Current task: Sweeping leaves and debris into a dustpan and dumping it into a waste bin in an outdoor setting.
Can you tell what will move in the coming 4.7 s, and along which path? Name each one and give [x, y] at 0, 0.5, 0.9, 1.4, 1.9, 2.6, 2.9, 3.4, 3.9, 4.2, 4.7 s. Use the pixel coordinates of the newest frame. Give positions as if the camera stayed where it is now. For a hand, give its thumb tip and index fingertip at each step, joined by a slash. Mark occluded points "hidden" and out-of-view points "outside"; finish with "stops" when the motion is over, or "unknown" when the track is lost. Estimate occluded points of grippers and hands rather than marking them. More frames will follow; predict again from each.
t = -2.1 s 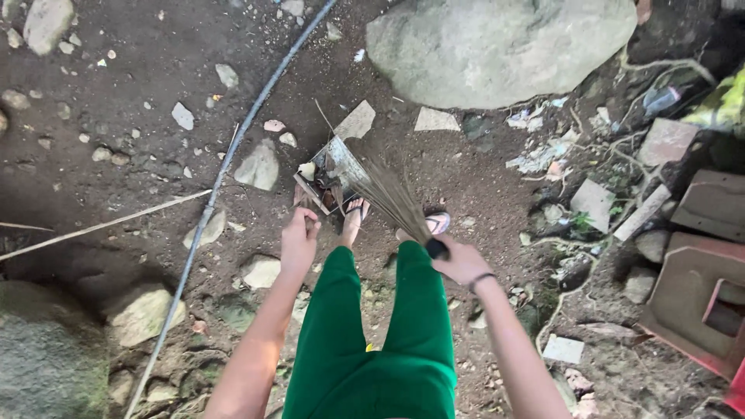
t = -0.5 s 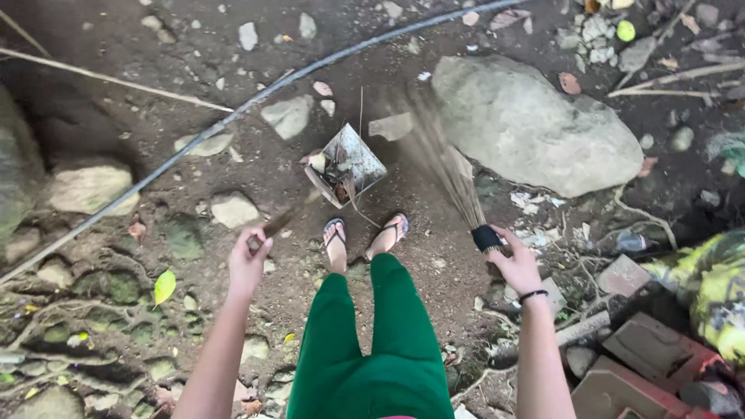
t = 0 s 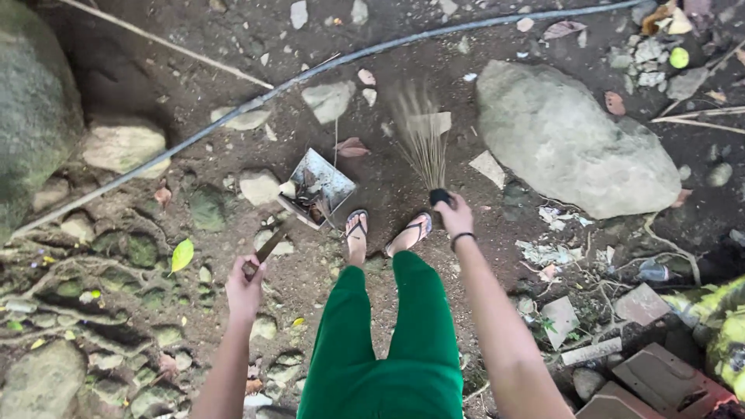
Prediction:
stick broom with black binding: [425, 149] [360, 212] [386, 203] [423, 178] [360, 216] [473, 182] [529, 193] [449, 175] [277, 163] [330, 180] [411, 169]
metal dustpan with wooden handle: [317, 189] [295, 195] [297, 193] [299, 184] [290, 187] [345, 156] [422, 157] [336, 177] [191, 224] [190, 231] [279, 187]
pile of dry leaves and debris: [307, 196] [288, 200] [293, 192] [295, 181] [283, 182] [342, 154] [417, 157] [332, 177] [189, 223] [188, 230] [277, 189]
left hand: [263, 267]/[255, 266] [267, 243]/[259, 240] [260, 258]/[252, 257] [258, 262]/[248, 262] [240, 234]/[228, 234] [312, 206]/[303, 202] [329, 210]/[319, 205] [253, 265]/[242, 266] [155, 349]/[146, 359] [156, 340]/[144, 345] [239, 270]/[229, 271]
right hand: [436, 206]/[445, 193] [390, 259]/[395, 236] [440, 266]/[440, 241] [460, 260]/[469, 229] [424, 290]/[414, 252] [521, 290]/[529, 256] [547, 291]/[564, 265] [476, 237]/[484, 210] [321, 206]/[312, 182] [366, 206]/[369, 205] [466, 208]/[466, 182]

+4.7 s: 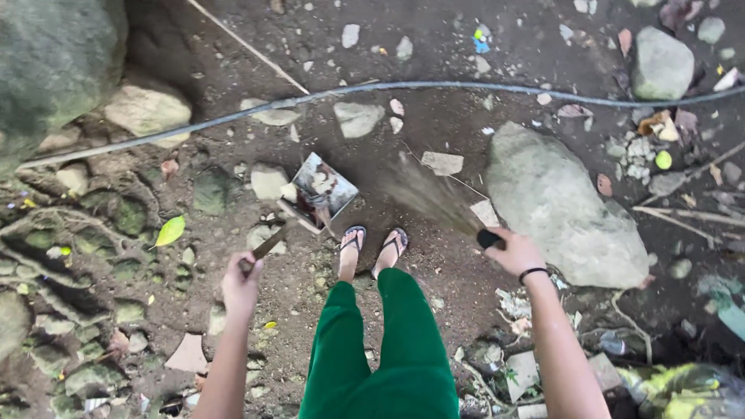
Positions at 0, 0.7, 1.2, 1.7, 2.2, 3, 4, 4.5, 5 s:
stick broom with black binding: [442, 205] [465, 226] [463, 237] [421, 238] [431, 235] [424, 247] [515, 173] outside outside
metal dustpan with wooden handle: [318, 193] [391, 178] [394, 181] [393, 186] [390, 190] [412, 195] [451, 122] outside outside
pile of dry leaves and debris: [315, 194] [387, 179] [390, 182] [389, 186] [386, 193] [407, 196] [442, 121] outside outside
left hand: [260, 264]/[251, 262] [360, 207]/[355, 200] [365, 212]/[362, 204] [371, 224]/[368, 214] [373, 226]/[366, 220] [380, 231]/[373, 227] [382, 134]/[375, 135] outside outside
right hand: [488, 253]/[490, 229] [503, 265]/[500, 260] [468, 271]/[469, 267] [431, 290]/[438, 280] [453, 306]/[454, 290] [424, 297]/[433, 285] [538, 253]/[541, 228] [643, 3]/outside outside

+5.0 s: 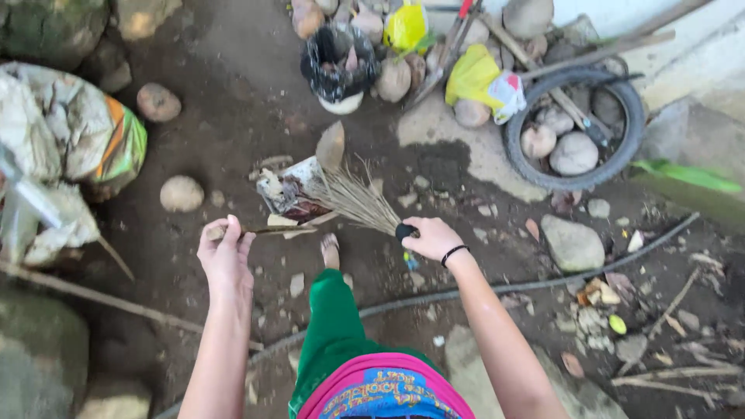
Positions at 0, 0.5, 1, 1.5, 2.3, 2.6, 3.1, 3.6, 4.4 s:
stick broom with black binding: [363, 203] [328, 44] outside outside outside outside outside outside outside
metal dustpan with wooden handle: [296, 196] [269, 11] outside outside outside outside outside outside outside
pile of dry leaves and debris: [290, 198] outside outside outside outside outside outside outside outside
left hand: [230, 219]/[228, 225] [219, 24]/[216, 30] outside outside outside outside outside outside outside
right hand: [406, 242]/[405, 224] [363, 78]/[364, 70] outside [396, 9]/[394, 2] [425, 16]/[426, 11] [429, 12]/[431, 2] [422, 13]/[426, 8] outside outside

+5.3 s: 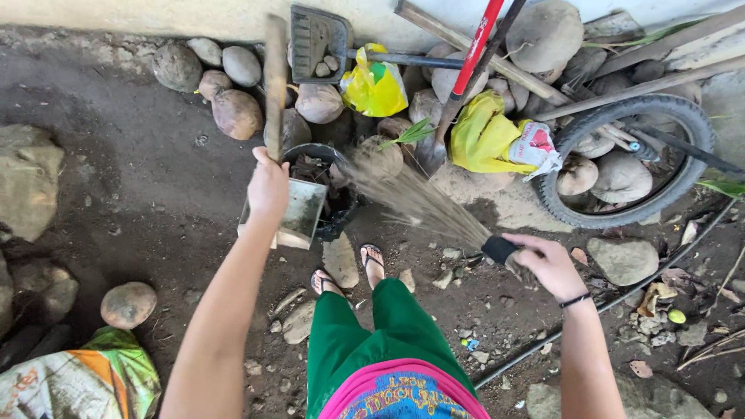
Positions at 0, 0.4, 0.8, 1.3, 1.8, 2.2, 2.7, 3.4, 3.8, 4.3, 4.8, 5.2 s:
stick broom with black binding: [433, 209] [395, 206] [396, 210] [415, 183] [383, 213] [409, 212] [263, 177] [155, 239] [192, 242] [192, 237] [203, 225] [206, 227]
metal dustpan with wooden handle: [289, 212] [297, 230] [317, 227] [298, 234] [271, 245] [267, 254] [203, 328] [136, 300] [200, 292] [209, 283] [224, 262] [235, 258]
pile of dry leaves and debris: [326, 180] [326, 180] [326, 180] [326, 180] [326, 180] [326, 180] [326, 180] [326, 180] [326, 180] [326, 180] [326, 180] [305, 166]
left hand: [288, 164]/[266, 156] [273, 194]/[247, 190] [305, 180]/[269, 168] [278, 186]/[249, 181] [218, 231]/[192, 233] [217, 240]/[191, 241] [209, 210]/[182, 183] [236, 215]/[239, 184] [249, 219]/[235, 188] [250, 218]/[238, 187] [256, 210]/[244, 179] [255, 208]/[239, 180]
right hand: [519, 255]/[507, 237] [472, 224]/[460, 223] [473, 225]/[461, 223] [507, 247]/[499, 211] [451, 274]/[448, 247] [485, 274]/[483, 250] [370, 214]/[357, 204] [295, 139]/[282, 140] [299, 139]/[300, 133] [353, 168]/[349, 166] [344, 185]/[347, 189] [302, 192]/[290, 179]

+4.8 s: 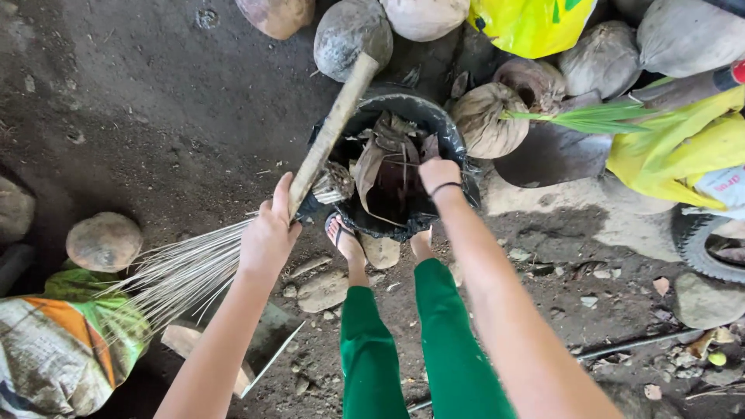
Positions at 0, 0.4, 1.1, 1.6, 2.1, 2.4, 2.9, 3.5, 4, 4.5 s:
stick broom with black binding: [204, 262] [209, 263] [188, 287] [359, 304] outside outside hidden [498, 182] [199, 264] [119, 230]
metal dustpan with wooden handle: [242, 347] [261, 333] [202, 385] outside outside outside outside outside outside [81, 386]
pile of dry leaves and debris: [388, 163] [386, 148] [389, 154] [389, 154] [389, 154] [389, 154] hidden hidden hidden hidden
left hand: [299, 230]/[285, 173] [297, 224]/[273, 171] [316, 257]/[307, 203] [348, 415]/[412, 364] unknown
right hand: [427, 170]/[427, 174] [374, 194]/[358, 167] [428, 200]/[438, 171] outside/[594, 369] outside outside outside outside [493, 397]/[448, 374] [431, 218]/[426, 213]

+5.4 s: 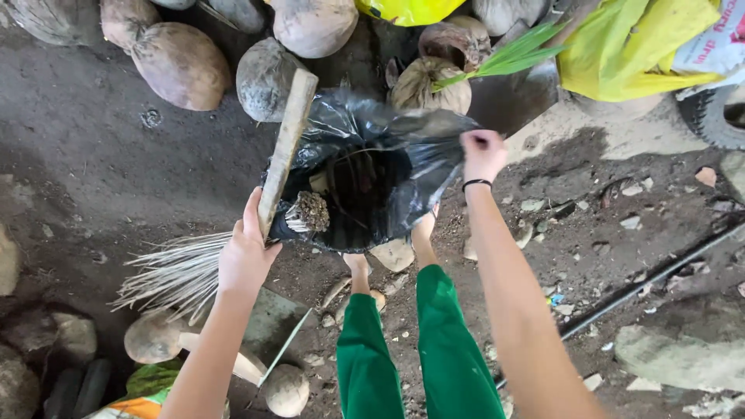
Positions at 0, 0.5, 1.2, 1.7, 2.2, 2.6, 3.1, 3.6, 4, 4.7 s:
stick broom with black binding: [204, 258] [207, 252] [219, 252] [210, 253] [207, 260] [213, 255] [222, 228] [222, 236] [195, 272] outside
metal dustpan with wooden handle: [256, 338] [252, 328] [274, 305] [266, 309] [264, 315] [266, 310] [269, 284] [267, 292] [230, 365] outside
black plastic bin liner: [370, 175] [371, 168] [355, 165] [347, 175] [360, 158] [379, 155] [368, 154] [369, 184] stops
left hand: [281, 247]/[253, 188] [285, 247]/[261, 190] [285, 243]/[255, 190] [277, 245]/[242, 193] [273, 245]/[236, 195] [279, 241]/[245, 190] [286, 228]/[257, 175] [288, 234]/[261, 182] [294, 263]/[269, 202] outside
right hand: [461, 135]/[463, 136] [457, 130]/[475, 120] [394, 113]/[399, 108] [383, 123]/[391, 122] [439, 66]/[432, 77] [491, 60]/[491, 67] [429, 118]/[433, 103] [401, 107]/[410, 116] [431, 141]/[427, 132] outside

